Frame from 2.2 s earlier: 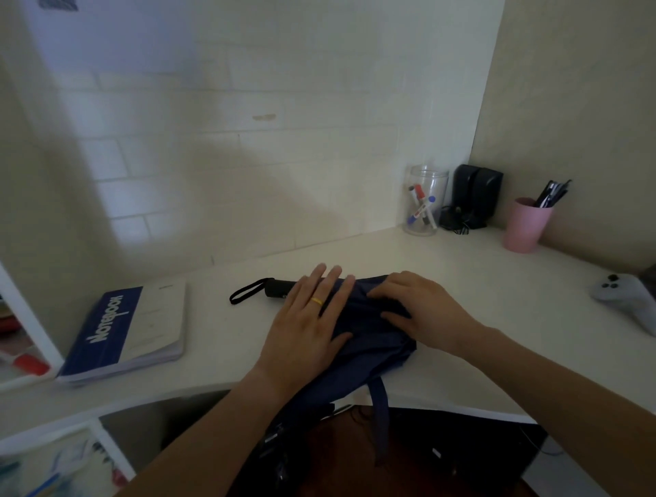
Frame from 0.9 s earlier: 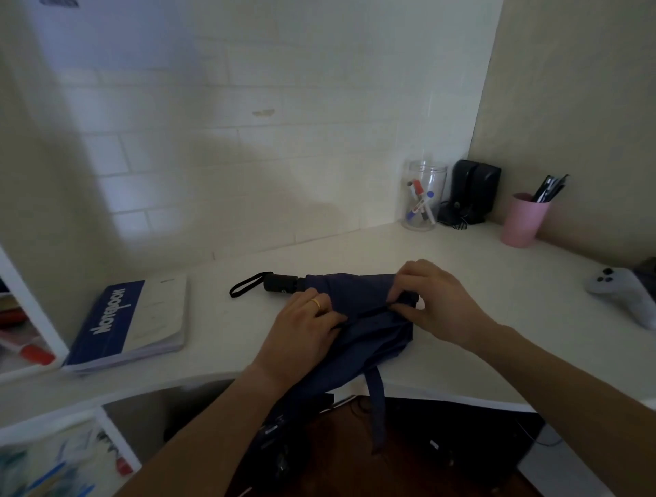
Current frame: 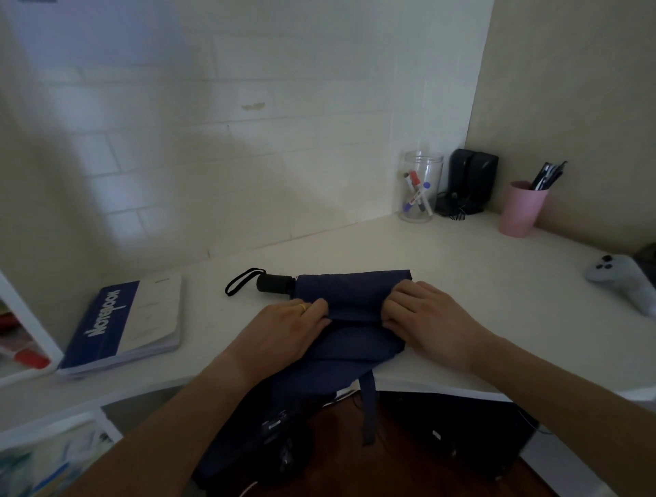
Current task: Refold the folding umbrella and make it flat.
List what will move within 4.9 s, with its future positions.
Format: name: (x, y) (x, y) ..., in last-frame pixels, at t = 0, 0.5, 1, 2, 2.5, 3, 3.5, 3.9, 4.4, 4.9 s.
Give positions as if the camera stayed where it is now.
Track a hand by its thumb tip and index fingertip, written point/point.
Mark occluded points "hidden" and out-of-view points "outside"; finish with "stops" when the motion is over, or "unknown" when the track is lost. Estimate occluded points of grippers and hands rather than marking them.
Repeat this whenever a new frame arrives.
navy blue folding umbrella: (346, 307) (345, 307) (346, 306) (353, 309) (357, 318) (361, 320) (363, 314) (362, 316) (372, 325) (372, 327)
left hand: (327, 316)/(319, 317) (323, 308)/(321, 274) (323, 314)/(342, 307) (325, 303)/(320, 282) (314, 317)/(334, 288) (314, 326)/(342, 299) (332, 324)/(340, 296) (332, 322)/(340, 291) (364, 334)/(340, 317) (366, 339)/(372, 303)
right hand: (385, 317)/(390, 320) (382, 306)/(375, 279) (374, 301)/(365, 285) (391, 299)/(372, 278) (400, 311)/(380, 290) (401, 320)/(393, 297) (406, 313)/(395, 290) (411, 326)/(409, 301) (417, 337)/(412, 313) (416, 345)/(390, 305)

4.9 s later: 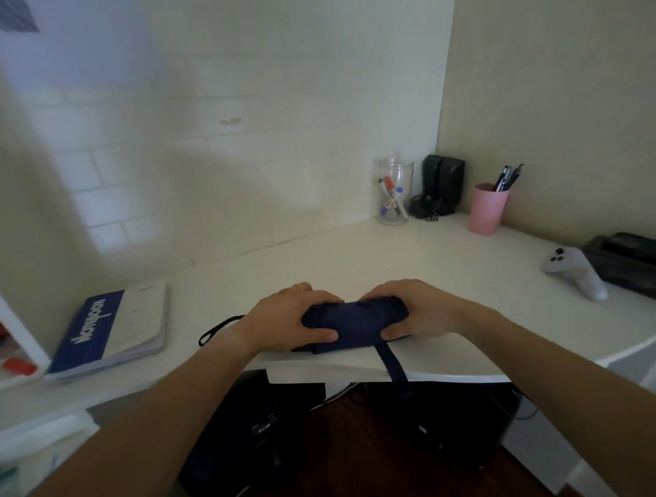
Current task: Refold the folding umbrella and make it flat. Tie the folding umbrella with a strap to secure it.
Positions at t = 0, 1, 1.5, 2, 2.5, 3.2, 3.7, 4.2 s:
navy blue folding umbrella: (343, 322) (338, 265) (362, 278) (367, 302) (364, 305) (389, 290) (396, 286) (359, 263)
left hand: (337, 333)/(343, 300) (338, 281)/(333, 268) (345, 300)/(350, 248) (325, 306)/(361, 266) (323, 305)/(359, 269) (360, 313)/(376, 256) (401, 251)/(393, 245) (375, 228)/(371, 240)
right hand: (383, 336)/(359, 301) (378, 318)/(371, 330) (400, 308)/(389, 327) (401, 315)/(388, 322) (403, 325)/(389, 321) (419, 279)/(412, 269) (397, 228)/(390, 242) (376, 306)/(379, 315)

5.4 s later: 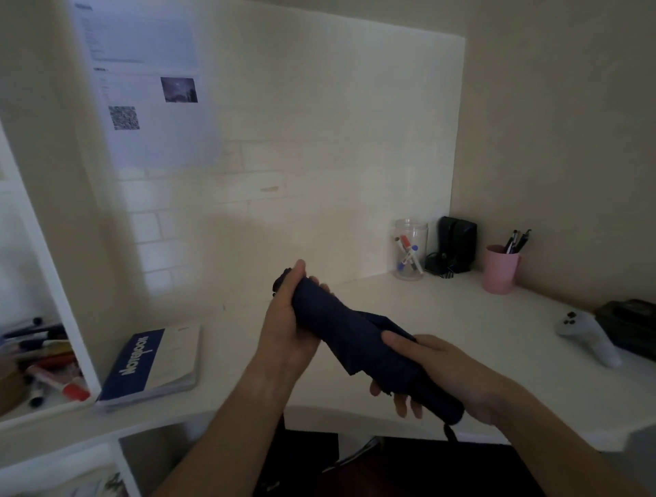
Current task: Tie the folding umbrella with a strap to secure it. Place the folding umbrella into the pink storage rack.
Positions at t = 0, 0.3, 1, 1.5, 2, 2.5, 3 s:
navy blue folding umbrella: (359, 342) (364, 345) (396, 353) outside outside outside outside
left hand: (307, 265)/(317, 267) (306, 295)/(313, 307) (337, 350)/(330, 340) (560, 418)/(546, 381) outside outside outside
right hand: (382, 334)/(372, 367) (393, 371)/(387, 339) (461, 363)/(469, 349) outside outside outside outside

